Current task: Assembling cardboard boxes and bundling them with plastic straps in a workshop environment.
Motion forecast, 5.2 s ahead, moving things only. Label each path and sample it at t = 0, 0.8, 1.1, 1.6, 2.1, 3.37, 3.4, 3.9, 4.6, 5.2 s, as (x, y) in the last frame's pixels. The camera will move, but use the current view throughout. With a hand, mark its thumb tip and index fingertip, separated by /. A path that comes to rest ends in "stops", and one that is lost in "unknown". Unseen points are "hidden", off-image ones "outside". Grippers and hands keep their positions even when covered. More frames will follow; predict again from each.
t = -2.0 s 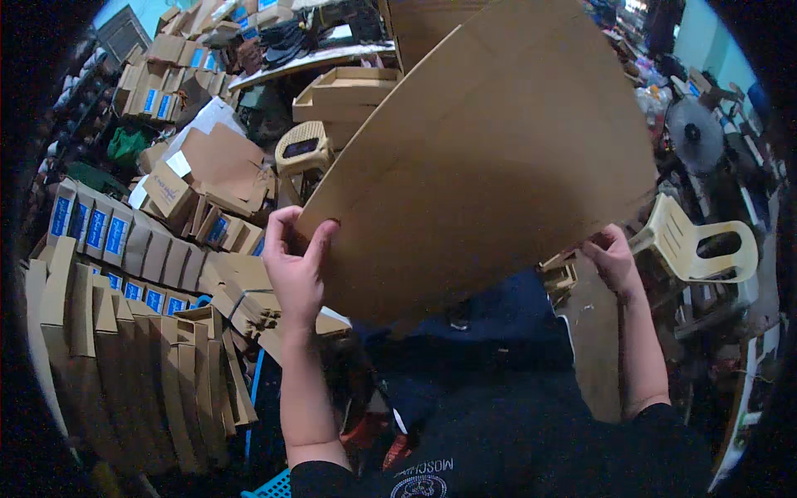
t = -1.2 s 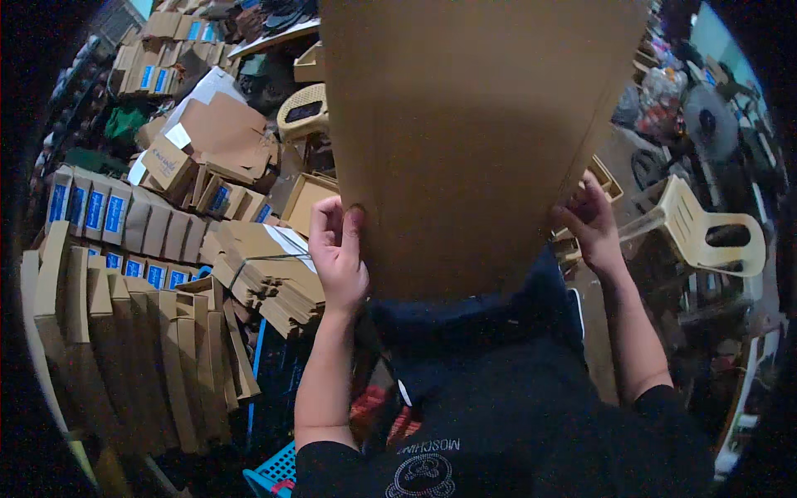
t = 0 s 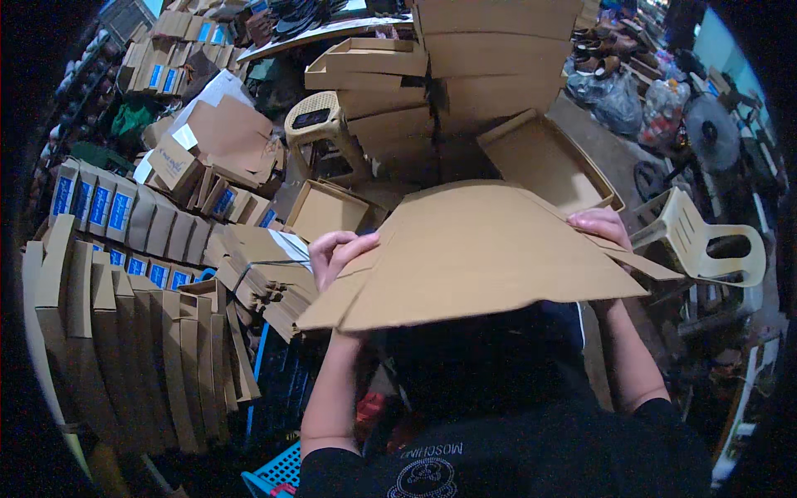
brown cardboard sheet folded into a tray: (473, 237) (459, 242) (455, 238) (455, 235) (455, 221) (453, 219) (453, 218) (452, 210) (438, 208) (441, 210)
left hand: (385, 253)/(365, 231) (341, 275)/(360, 269) (331, 268)/(314, 251) (384, 266)/(387, 245) (430, 308)/(447, 296) (421, 300)/(439, 289) (423, 301)/(440, 289) (446, 309)/(445, 292) (449, 284)/(438, 281) (456, 297)/(440, 294)
right hand: (581, 249)/(579, 221) (577, 245)/(550, 236) (564, 248)/(560, 229) (546, 256)/(545, 231) (530, 296)/(508, 282) (514, 329)/(504, 277) (514, 325)/(504, 277) (512, 289)/(509, 280) (499, 289)/(489, 272) (498, 284)/(496, 276)

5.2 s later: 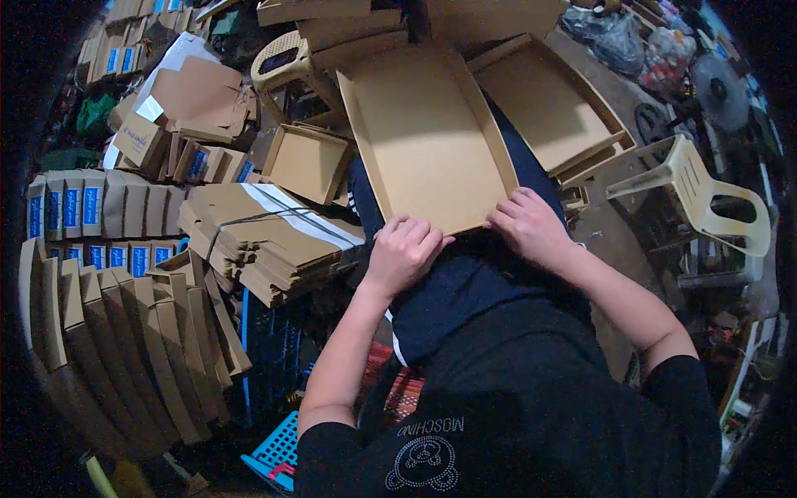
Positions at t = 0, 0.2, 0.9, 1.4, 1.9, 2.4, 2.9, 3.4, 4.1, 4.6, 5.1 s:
brown cardboard sheet folded into a tray: (427, 142) (427, 140) (424, 141) (433, 162) (442, 193) (446, 191) (449, 193) (456, 185) (464, 167) stops
left hand: (448, 240)/(430, 238) (450, 239)/(427, 238) (456, 244)/(428, 238) (442, 257)/(419, 213) (461, 266)/(458, 247) (360, 207)/(344, 179) (367, 225)/(370, 214) (372, 254)/(394, 243) (409, 252)/(400, 227) (418, 253)/(399, 229) (418, 253)/(399, 228)
right hand: (496, 224)/(493, 215) (495, 223)/(497, 215) (500, 225)/(502, 211) (539, 211)/(532, 209) (501, 256)/(486, 240) (531, 212)/(520, 202) (514, 273)/(510, 237) (536, 273)/(521, 267) (535, 260)/(518, 255) (531, 262)/(515, 260) (534, 274)/(523, 270)

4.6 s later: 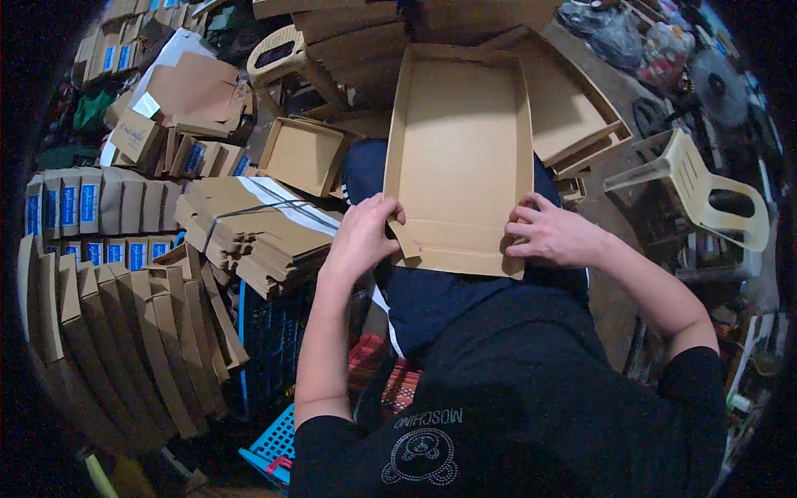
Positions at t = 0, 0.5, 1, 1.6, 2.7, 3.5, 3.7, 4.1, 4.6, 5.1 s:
brown cardboard sheet folded into a tray: (460, 154) (463, 156) (460, 152) (447, 142) (440, 136) (435, 129) (434, 127) (436, 126) (437, 129) (429, 127)
left hand: (413, 243)/(395, 219) (413, 243)/(395, 218) (413, 244)/(396, 218) (406, 214)/(405, 202) (413, 216)/(426, 204) (423, 228)/(428, 210) (427, 231)/(430, 218) (432, 221)/(427, 217) (435, 208)/(425, 201) (437, 213)/(422, 211)
right hand: (528, 252)/(511, 250) (531, 264)/(519, 260) (507, 241)/(506, 230) (522, 199)/(499, 181) (513, 250)/(488, 195) (508, 217)/(488, 199) (507, 218)/(487, 199) (495, 215)/(493, 202) (487, 210)/(488, 190) (487, 204)/(488, 198)

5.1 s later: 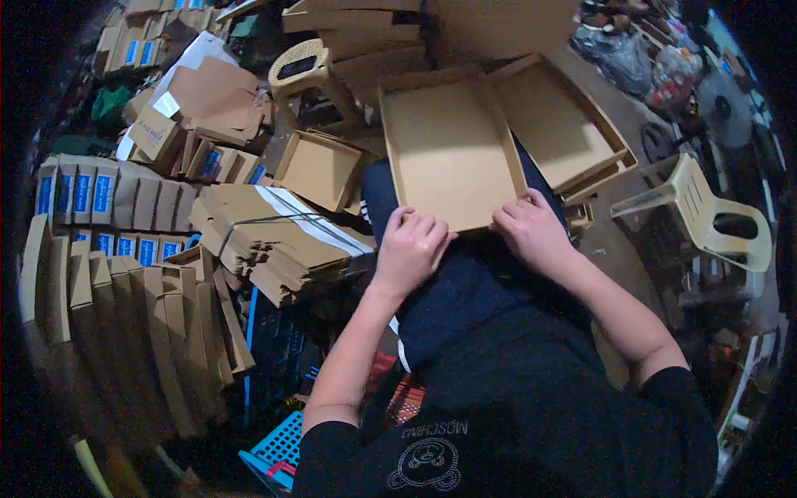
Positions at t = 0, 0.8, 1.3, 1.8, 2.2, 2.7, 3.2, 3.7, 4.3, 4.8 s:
brown cardboard sheet folded into a tray: (451, 149) (457, 163) (458, 159) (419, 154) (416, 156) (423, 166) (418, 162) stops
left hand: (454, 233)/(439, 230) (448, 243)/(429, 217) (409, 199)/(379, 169) (400, 216)/(400, 195) (402, 215)/(395, 194) (401, 209)/(399, 193) (400, 208)/(397, 188) (405, 208)/(401, 189) (398, 204)/(396, 188) (399, 204)/(397, 188)
right hand: (502, 226)/(502, 221) (526, 234)/(514, 196) (535, 232)/(526, 214) (533, 237)/(523, 228) (530, 213)/(533, 182) (543, 207)/(545, 198) (506, 244)/(517, 236) (447, 278)/(450, 266) (509, 254)/(508, 246) (512, 281)/(513, 273)

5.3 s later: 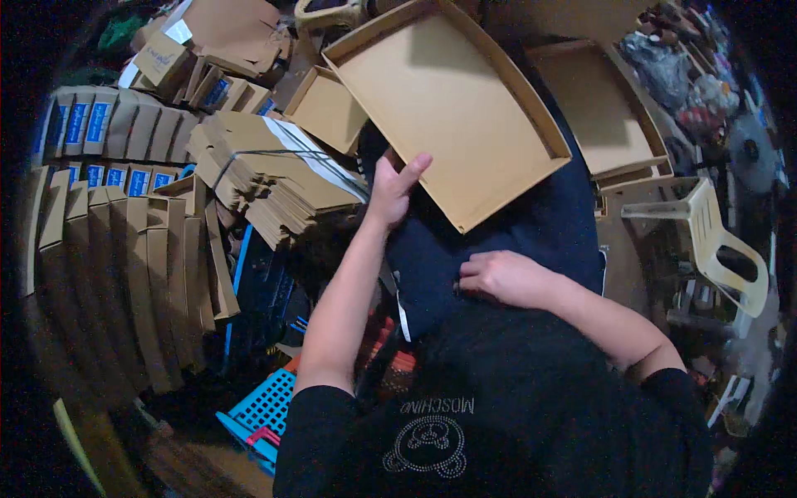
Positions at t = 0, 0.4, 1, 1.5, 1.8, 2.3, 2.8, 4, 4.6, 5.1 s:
brown cardboard sheet folded into a tray: (448, 117) (460, 117) (439, 111) (426, 109) (381, 115) (326, 99) (324, 113) (332, 111) stops
nested pair of brown cardboard trays: (596, 111) (596, 111) (596, 111) (596, 111) (596, 111) (596, 111) (596, 111) (596, 111) (596, 111) (582, 118)
left hand: (427, 156)/(423, 137) (432, 153)/(433, 136) (403, 144)/(406, 123) (397, 142)/(404, 122) (341, 160)/(399, 122) (332, 159)/(409, 115) (349, 144)/(422, 113) (378, 147)/(401, 137) (378, 149)/(402, 139) (387, 152)/(411, 142)
right hand: (479, 292)/(469, 286) (484, 284)/(475, 277) (528, 193)/(528, 174) (512, 132)/(498, 136) (460, 116)/(454, 123) (341, 88)/(358, 84) (353, 97)/(364, 100) (492, 201)/(500, 187) (610, 123)/(625, 114) (632, 147)/(636, 156)

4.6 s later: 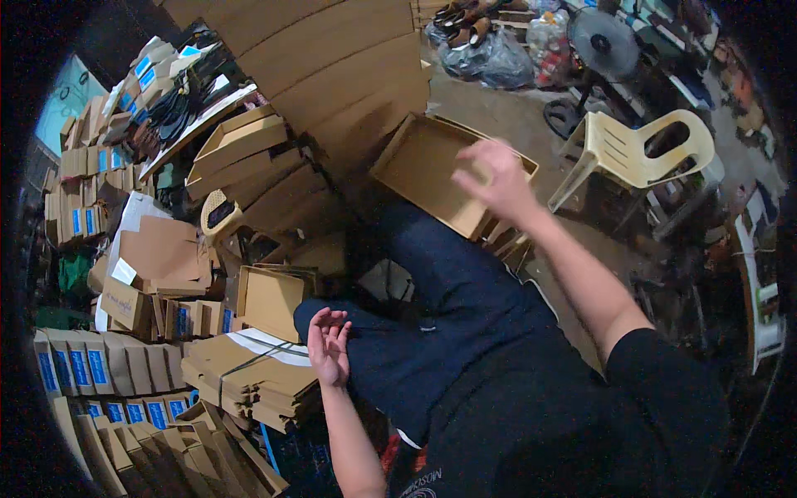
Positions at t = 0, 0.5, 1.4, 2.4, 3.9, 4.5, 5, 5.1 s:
nested pair of brown cardboard trays: (446, 174) (458, 175) (468, 162) (266, 292) (271, 303) stops
shallow brown cardboard tray: hidden hidden hidden (432, 195) (470, 184) (473, 178) (415, 216) (369, 249)
left hand: (312, 325)/(326, 307) (320, 325)/(333, 305) (365, 309)/(366, 295) (430, 306)/(417, 298) unknown
right hand: (458, 181)/(467, 159) (509, 163)/(520, 164) (546, 137)/(527, 131) (285, 269)/(287, 267) (526, 179)/(534, 175) (533, 159)/(535, 158) (496, 167)/(490, 176) (453, 188)/(447, 197)

